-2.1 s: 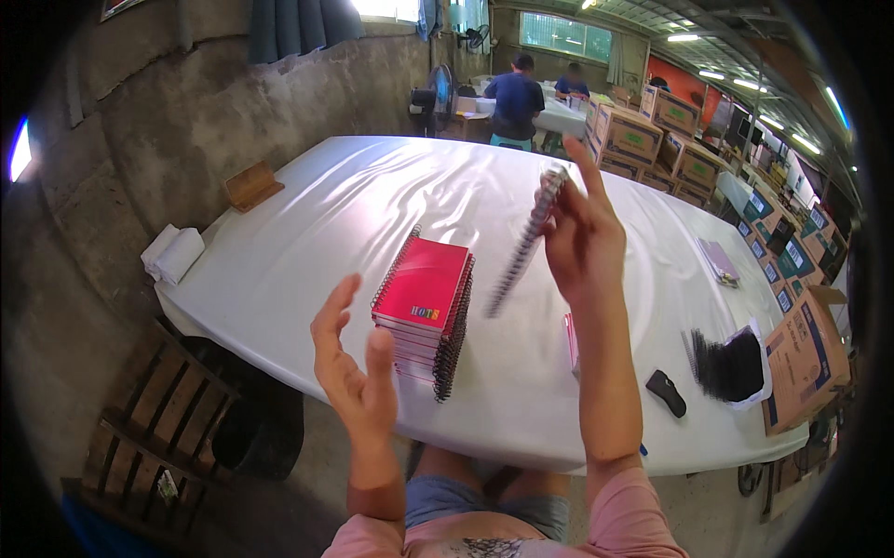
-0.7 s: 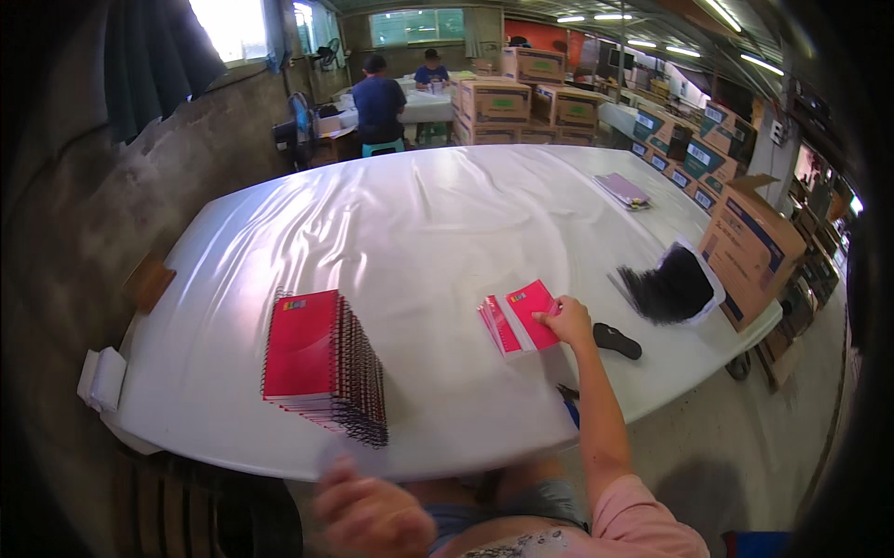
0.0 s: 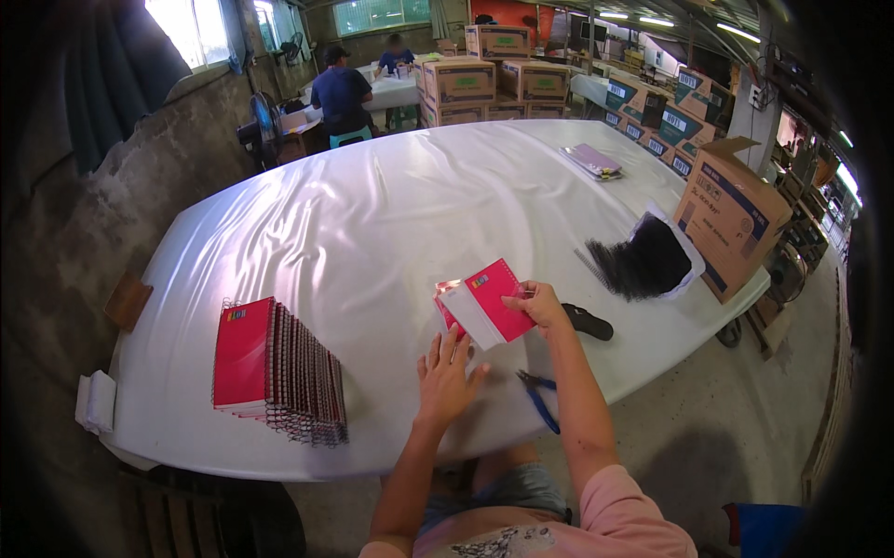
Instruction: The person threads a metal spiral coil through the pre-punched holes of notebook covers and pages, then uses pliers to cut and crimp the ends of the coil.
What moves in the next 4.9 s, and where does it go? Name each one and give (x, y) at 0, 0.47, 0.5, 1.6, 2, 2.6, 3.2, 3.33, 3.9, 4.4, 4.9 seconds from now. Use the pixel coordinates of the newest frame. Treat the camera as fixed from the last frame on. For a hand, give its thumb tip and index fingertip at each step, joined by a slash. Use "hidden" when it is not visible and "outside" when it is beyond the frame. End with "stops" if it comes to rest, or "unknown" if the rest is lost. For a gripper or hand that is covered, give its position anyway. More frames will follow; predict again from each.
red notebook: (500, 300) (491, 294) (491, 291) (451, 406) (454, 406) (452, 406) (455, 407) (457, 408) (464, 407) stops
black spiral coil: hidden hidden hidden hidden (613, 243) (508, 387) (509, 402) (507, 399) (521, 424) (520, 418) (498, 414)
black rubber pad: (588, 322) (588, 322) (588, 322) (588, 322) (588, 322) (588, 322) (588, 322) (588, 322) (577, 313) (492, 401) (492, 395)
left hand: (487, 367)/(463, 337) (491, 342)/(467, 314) (488, 343)/(464, 315) (493, 398)/(460, 395) (494, 402)/(460, 398) (487, 398)/(455, 397) (491, 405)/(452, 395) (490, 417)/(453, 396) (484, 411)/(444, 398) (487, 420)/(448, 409) (479, 421)/(440, 401)
right hand: (501, 299)/(507, 291) (494, 290)/(504, 284) (495, 289)/(506, 282) (604, 282)/(613, 269) (601, 261)/(602, 231) (504, 388)/(494, 379) (500, 399)/(487, 389) (504, 398)/(494, 386) (588, 331)/(582, 302) (520, 402)/(500, 393) (502, 402)/(483, 398)

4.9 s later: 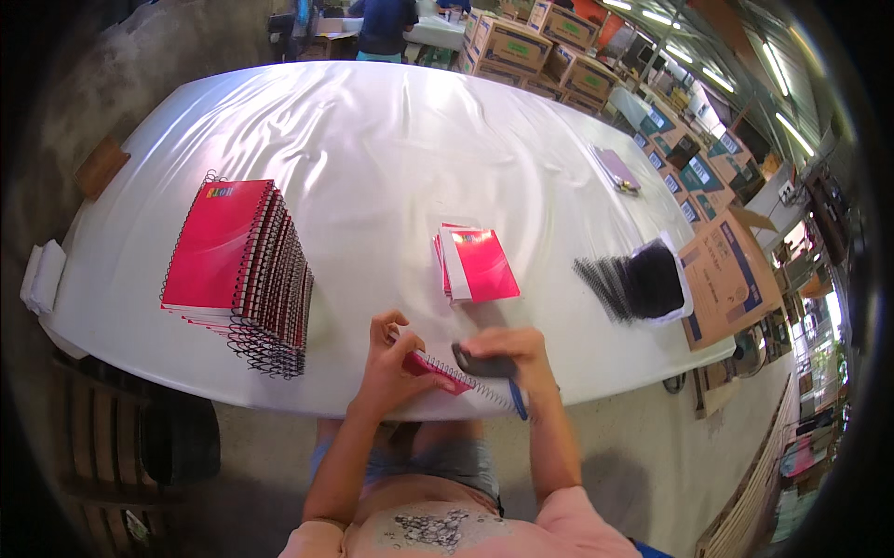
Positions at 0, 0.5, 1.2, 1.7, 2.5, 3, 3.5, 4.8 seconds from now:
red notebook: (432, 370) (404, 350) (436, 366) (425, 336) (421, 317) (414, 341) (207, 222) (212, 240)
black spiral coil: (471, 382) (467, 386) (447, 358) (430, 329) (436, 308) (421, 310) (171, 211) (179, 227)
black rubber pad: (483, 363) (443, 377) (560, 318) stops
blue-handled pliers: (518, 398) (518, 398) (518, 398) (546, 365) (437, 415) (513, 372) (530, 369) (530, 369)
left hand: (447, 384)/(414, 352) (430, 360)/(386, 331) (410, 337)/(403, 329) (407, 350)/(353, 312) (397, 357)/(366, 345) (363, 361)/(320, 348) (169, 279)/(141, 274) (467, 307)/(442, 273)
right hand: (483, 372)/(467, 363) (454, 357)/(427, 342) (565, 336)/(569, 310) (525, 379)/(541, 347) (445, 416)/(429, 377) (492, 368)/(495, 322) (236, 169)/(245, 142) (478, 256)/(486, 261)

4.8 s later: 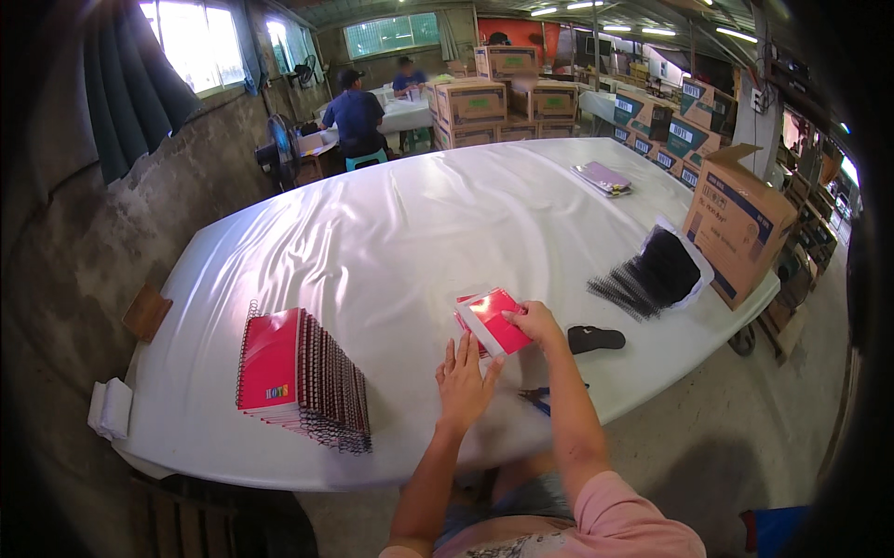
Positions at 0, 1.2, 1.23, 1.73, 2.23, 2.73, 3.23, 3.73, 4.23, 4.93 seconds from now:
red notebook: (501, 321) (486, 406) (484, 407) (467, 416) (466, 414) (464, 415) stops
black spiral coil: hidden hidden hidden (608, 264) (520, 398) (519, 396) (521, 407) (509, 406) (536, 433) (535, 433)
black rubber pad: (595, 339) (595, 339) (595, 339) (595, 339) (595, 339) (595, 339) (595, 339) (595, 339) (586, 339) (534, 413)
left hand: (495, 361)/(467, 339) (518, 413)/(484, 399) (518, 410)/(484, 399) (495, 415)/(466, 410) (501, 411)/(468, 407) (505, 413)/(466, 408) (497, 418)/(463, 410) (498, 414)/(468, 409) (492, 426)/(460, 413) (499, 430)/(460, 415)
right hand: (498, 314)/(509, 315) (589, 305)/(599, 277) (599, 294)/(611, 268) (618, 268)/(611, 250) (516, 401)/(509, 390) (521, 392)/(506, 387) (518, 409)/(508, 392) (497, 400)/(506, 404) (599, 351)/(594, 337) (529, 412)/(523, 407)

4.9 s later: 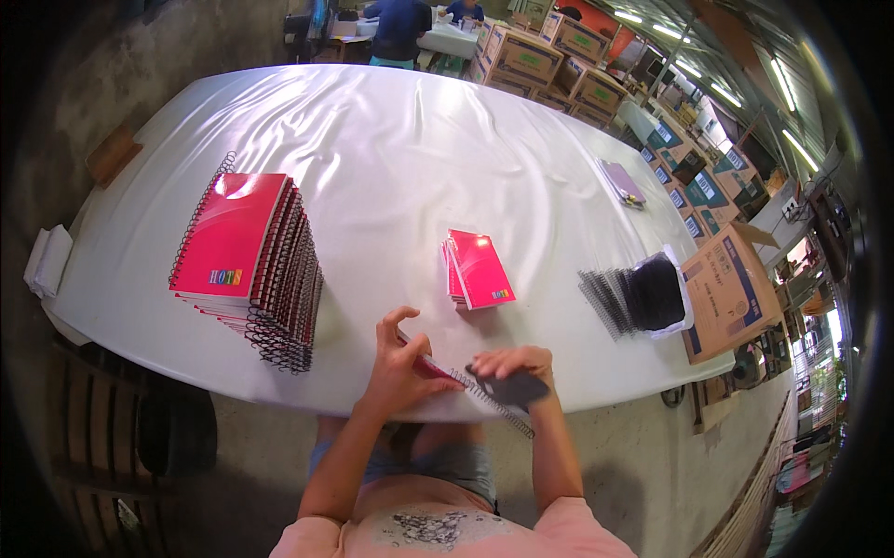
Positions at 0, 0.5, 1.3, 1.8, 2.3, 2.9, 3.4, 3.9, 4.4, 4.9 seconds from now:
red notebook: (430, 367) (420, 355) (441, 369) (420, 341) (420, 324) (419, 320) (364, 368) (123, 328) (232, 225) (234, 230)
black spiral coil: (493, 402) (486, 394) (454, 365) (434, 331) (440, 318) (434, 308) (374, 346) (147, 286) (272, 237) (276, 238)
black rubber pad: (510, 385) (452, 374) (435, 344) (571, 321) stops
blue-handled pliers: (530, 370) (530, 370) (530, 370) (505, 369) (452, 378) (450, 387) (528, 376) stops
left hand: (456, 385)/(422, 356) (454, 383)/(422, 345) (443, 363)/(397, 325) (424, 344)/(383, 308) (412, 350)/(363, 321) (402, 348)/(356, 334) (309, 405)/(235, 409) (237, 267)/(129, 204) (183, 265)/(192, 230) (183, 291)/(189, 240)
right hand: (499, 379)/(496, 372) (476, 360)/(455, 350) (458, 345)/(437, 328) (504, 379)/(510, 353) (444, 400)/(446, 366) (446, 401)/(431, 373) (479, 342)/(468, 261) (224, 263)/(149, 148) (281, 162)/(296, 154) (283, 175)/(293, 163)

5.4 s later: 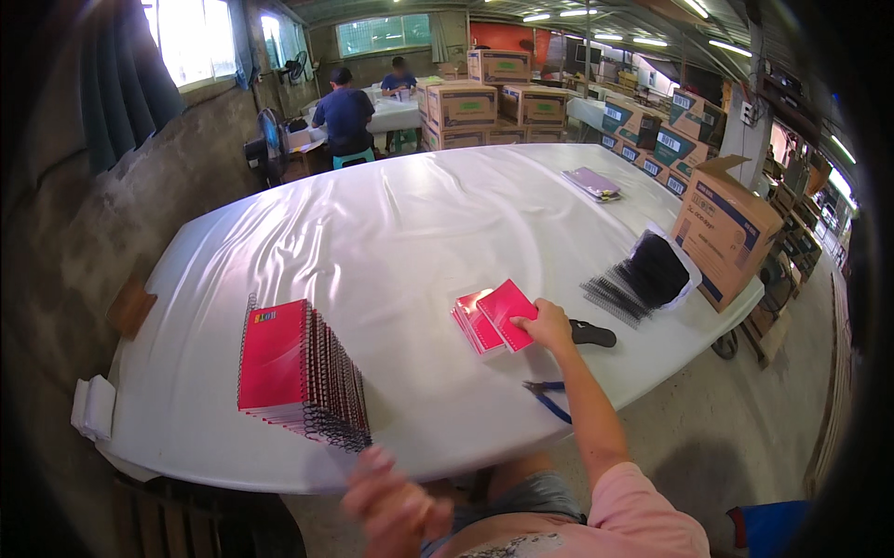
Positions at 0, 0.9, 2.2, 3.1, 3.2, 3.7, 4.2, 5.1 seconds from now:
red notebook: (508, 314) (456, 418) (453, 412) (462, 417) (463, 418) (463, 426) (472, 426) (476, 423)
black spiral coil: hidden hidden (511, 404) (527, 422) (526, 421) (531, 431) (508, 425) (483, 417)
black rubber pad: (592, 333) (592, 333) (592, 333) (592, 333) (574, 332) (496, 417) (510, 402) (469, 402)
left hand: (435, 509)/(374, 483) (487, 423)/(461, 412) (489, 411)/(468, 405) (497, 421)/(463, 410) (493, 422)/(458, 409) (488, 428)/(455, 418) (489, 427)/(456, 415) (482, 427)/(431, 398)
right hand: (513, 320)/(533, 316) (601, 292)/(600, 288) (507, 409)/(496, 400) (533, 394)/(516, 388) (578, 354)/(564, 339) (520, 422)/(506, 414) (511, 398)/(491, 390) (478, 405)/(462, 393)

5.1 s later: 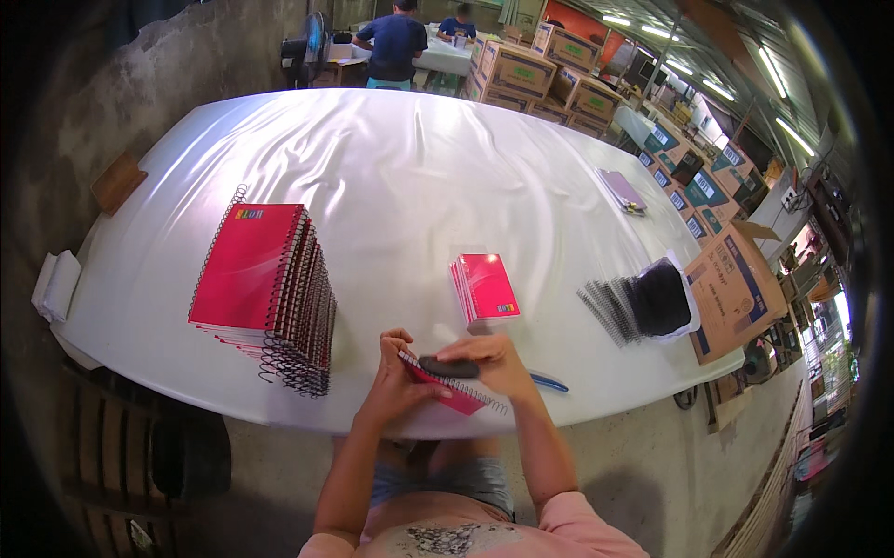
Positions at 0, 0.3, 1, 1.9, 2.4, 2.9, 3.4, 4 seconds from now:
red notebook: (450, 391) (444, 388) (441, 355) (424, 339) (486, 399) (219, 226) (247, 259) (238, 258)
black spiral coil: (454, 384) (448, 377) (447, 350) (451, 337) (489, 384) (174, 204) (212, 249) (203, 248)
black rubber pad: (450, 367) (497, 341) (582, 344) stops
blue-handled pliers: (545, 382) (545, 382) (489, 404) (457, 421) (562, 377) stops
left hand: (449, 394)/(405, 347) (434, 375)/(398, 350) (434, 368)/(388, 342) (430, 368)/(417, 361) (395, 413)/(393, 394) (177, 292)/(154, 273) (217, 310)/(205, 277) (170, 517)/(129, 464)
right hand: (455, 370)/(443, 353) (515, 351)/(500, 331) (486, 414)/(492, 378) (472, 424)/(456, 399) (551, 404)/(539, 371) (259, 154)/(275, 130) (276, 190)/(277, 190) (490, 279)/(516, 270)

